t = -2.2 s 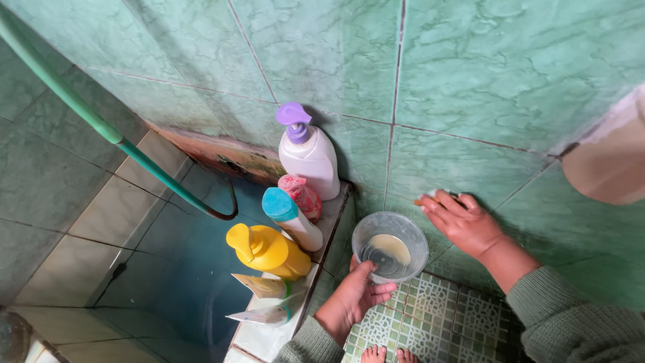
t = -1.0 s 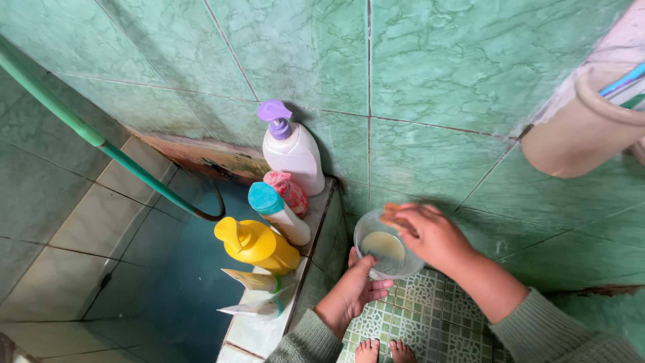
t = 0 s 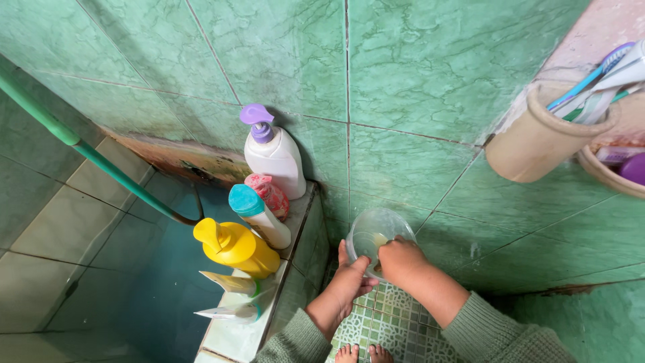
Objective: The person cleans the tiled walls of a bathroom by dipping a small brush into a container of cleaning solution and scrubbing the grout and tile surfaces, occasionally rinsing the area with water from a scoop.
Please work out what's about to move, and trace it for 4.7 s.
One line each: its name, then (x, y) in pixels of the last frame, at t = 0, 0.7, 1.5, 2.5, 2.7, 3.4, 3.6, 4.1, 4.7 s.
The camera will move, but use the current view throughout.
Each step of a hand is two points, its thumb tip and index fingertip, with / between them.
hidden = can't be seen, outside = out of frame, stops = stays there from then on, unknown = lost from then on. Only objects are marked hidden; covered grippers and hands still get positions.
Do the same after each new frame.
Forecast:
clear round plastic container: (380, 242) (387, 238) (388, 235) (388, 231) (385, 231) (389, 233) (390, 234) (401, 243) (399, 251)
small wooden scrub brush: (389, 250) (416, 183) (422, 187) (448, 202) (467, 199) (488, 218) (525, 233) (556, 240) (617, 269)
left hand: (367, 259)/(342, 243) (371, 250)/(347, 244) (374, 247)/(352, 239) (371, 243)/(348, 236) (370, 242)/(347, 236) (373, 243)/(350, 235) (374, 243)/(351, 236) (384, 252)/(361, 243) (381, 262)/(361, 251)
right hand: (382, 268)/(390, 261) (419, 201)/(412, 182) (414, 198)/(434, 181) (432, 208)/(465, 196) (453, 207)/(484, 193) (481, 212)/(503, 223) (518, 222)/(539, 235) (543, 232)/(574, 243) (631, 270)/(644, 273)

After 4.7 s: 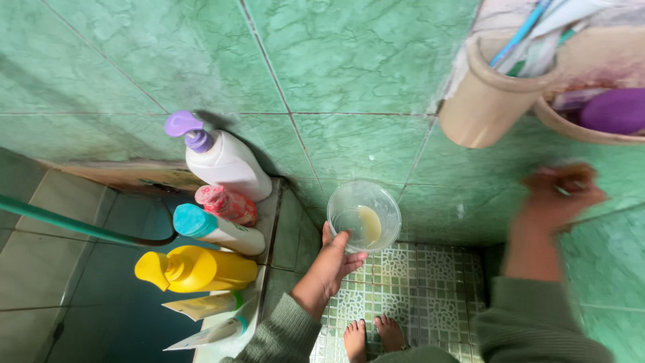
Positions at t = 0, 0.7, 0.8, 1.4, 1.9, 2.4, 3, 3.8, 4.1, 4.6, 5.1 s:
clear round plastic container: (364, 216) (342, 228) (341, 234) (332, 247) (315, 272) (309, 275) (291, 330) outside outside outside outside
small wooden scrub brush: (559, 178) (510, 154) (468, 161) (364, 194) (322, 202) (308, 203) (287, 339) outside outside (284, 264) (299, 108)
left hand: (348, 232)/(328, 225) (328, 249)/(309, 244) (328, 252)/(309, 247) (320, 269)/(301, 267) (305, 298)/(288, 299) (301, 304)/(285, 305) outside/(281, 347) outside outside outside outside
right hand: (570, 177)/(582, 176) (474, 173)/(507, 152) (451, 175)/(476, 155) (367, 199)/(342, 190) (329, 208)/(302, 204) (315, 216)/(293, 210) (290, 341)/(283, 342) outside outside (286, 259)/(281, 246) (323, 125)/(313, 116)

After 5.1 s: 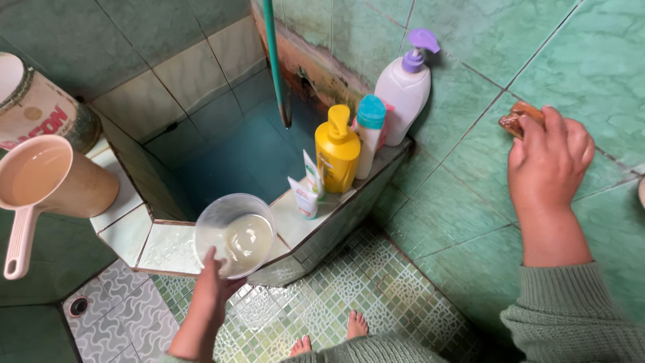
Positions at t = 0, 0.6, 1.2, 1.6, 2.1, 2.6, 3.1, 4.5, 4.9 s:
clear round plastic container: (235, 235) (333, 262) (362, 269) (352, 266) (355, 269) (356, 289) (328, 271) (76, 332) (22, 292)
small wooden scrub brush: (524, 120) (495, 200) (497, 222) (477, 217) (496, 228) (485, 195) (331, 240) (95, 332) (35, 302)
left hand: (215, 256)/(218, 251) (296, 261)/(306, 249) (327, 263)/(334, 251) (318, 256)/(327, 246) (323, 261)/(329, 250) (325, 279)/(328, 268) (299, 280)/(304, 269) outside (9, 325)/(2, 319)
right hand: (522, 148)/(528, 133) (487, 207)/(485, 191) (493, 239)/(481, 215) (474, 232)/(464, 204) (499, 245)/(482, 217) (483, 215)/(472, 192) (330, 253)/(330, 234) (96, 339)/(101, 329) (29, 312)/(42, 300)

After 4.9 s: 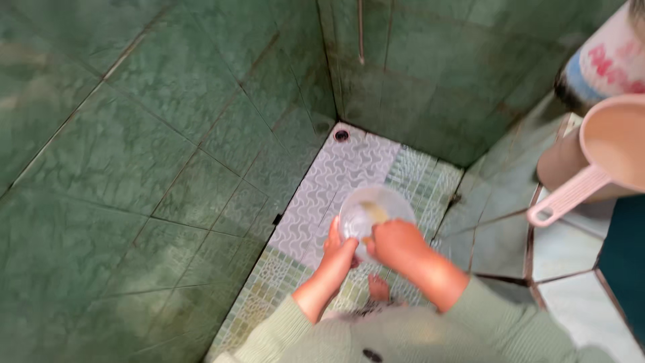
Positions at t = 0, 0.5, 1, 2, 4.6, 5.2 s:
clear round plastic container: (375, 222) (394, 174) (421, 182) (421, 171) (412, 176) (417, 171)
small wooden scrub brush: (375, 243) (429, 159) (500, 206) (495, 203) (493, 185) hidden
left hand: (352, 243)/(339, 216) (371, 179)/(362, 164) (399, 179)/(393, 166) (400, 172)/(400, 162) (397, 178)/(392, 174) (401, 172)/(397, 168)
right hand: (368, 248)/(377, 245) (436, 160)/(433, 152) (491, 200)/(500, 198) (488, 204)/(496, 198) (498, 177)/(499, 177) (488, 199)/(491, 201)

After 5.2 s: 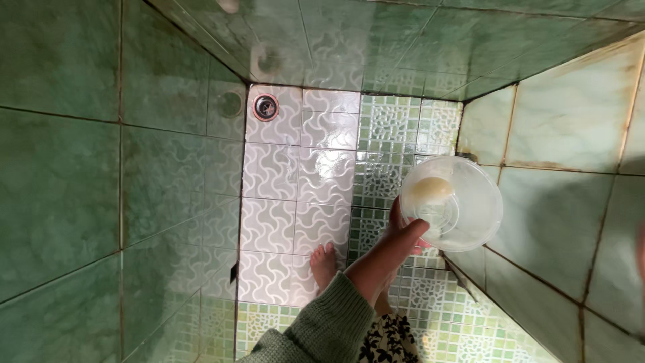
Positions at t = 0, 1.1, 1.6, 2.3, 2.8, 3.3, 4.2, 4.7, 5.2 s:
clear round plastic container: (450, 204) (497, 192) (537, 221) (588, 355) (553, 322) (582, 322) (618, 329) (632, 329) (641, 335)
small wooden scrub brush: hidden (618, 165) (513, 211) (597, 351) (575, 319) (581, 240) (642, 195) outside outside
left hand: (426, 225)/(408, 192) (462, 211)/(445, 169) (478, 219)/(480, 184) outside/(608, 341) (546, 332)/(575, 300) (594, 249)/(594, 222) outside/(636, 157) outside outside
right hand: (589, 206)/(588, 201) (617, 181)/(624, 166) (558, 256)/(630, 237) outside (601, 348)/(609, 333) outside outside outside outside

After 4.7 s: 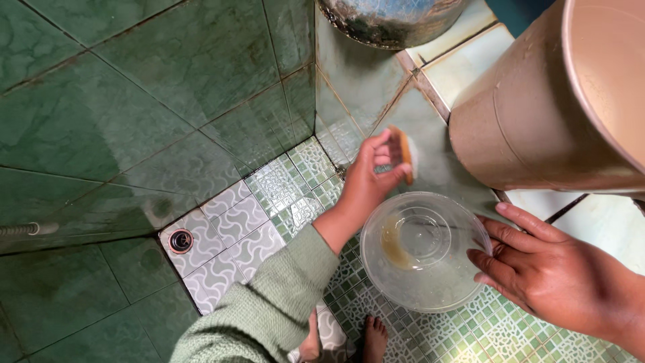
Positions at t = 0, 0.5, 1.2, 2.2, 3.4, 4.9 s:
clear round plastic container: (426, 251) (426, 253) (365, 205) (365, 209) (378, 234) (372, 242)
small wooden scrub brush: (405, 156) (394, 151) (388, 129) (342, 90) (323, 87) (348, 127)
left hand: (403, 172)/(385, 136) (397, 170)/(382, 133) (395, 141)/(373, 105) (350, 102)/(326, 74) (328, 87)/(308, 68) (353, 125)/(332, 111)
right hand: (490, 278)/(478, 247) (490, 279)/(480, 249) (386, 234)/(391, 221) (384, 248)/(389, 230) (398, 269)/(403, 251) (391, 278)/(395, 258)

